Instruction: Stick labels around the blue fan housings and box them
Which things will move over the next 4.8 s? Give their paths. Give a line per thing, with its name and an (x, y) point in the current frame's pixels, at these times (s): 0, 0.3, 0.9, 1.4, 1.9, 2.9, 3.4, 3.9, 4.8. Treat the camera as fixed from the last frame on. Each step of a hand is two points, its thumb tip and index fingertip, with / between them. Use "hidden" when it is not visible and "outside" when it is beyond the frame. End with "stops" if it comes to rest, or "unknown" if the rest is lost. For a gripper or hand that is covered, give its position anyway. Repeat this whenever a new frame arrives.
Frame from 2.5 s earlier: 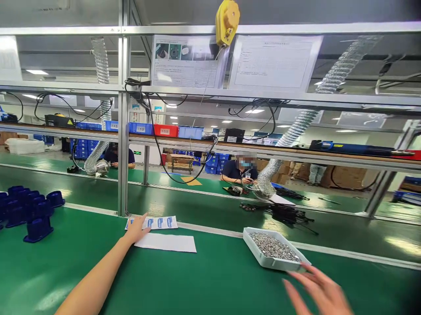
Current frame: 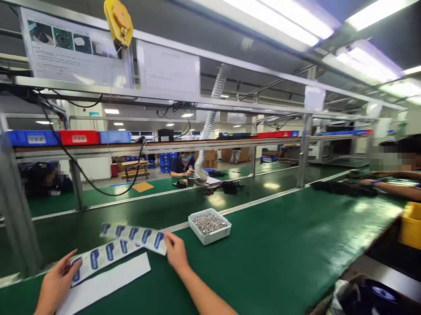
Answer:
strip of blue and white labels: (134, 236) (139, 235) (118, 298) (117, 304) (118, 304) (120, 304) (124, 299) (132, 299) (136, 293)
left hand: (81, 258)/(77, 252) (78, 254)/(75, 243) (132, 304)/(127, 311) (131, 313)/outside (129, 314)/outside (122, 311)/outside (112, 314)/outside (128, 314)/outside outside
right hand: (166, 233)/(161, 237) (162, 244)/(158, 243) (154, 302)/(153, 300) (158, 297)/(157, 307) (160, 295)/(158, 305) (142, 297)/(145, 301) (145, 293)/(147, 300) (145, 302)/(148, 306) (146, 292)/(151, 300)

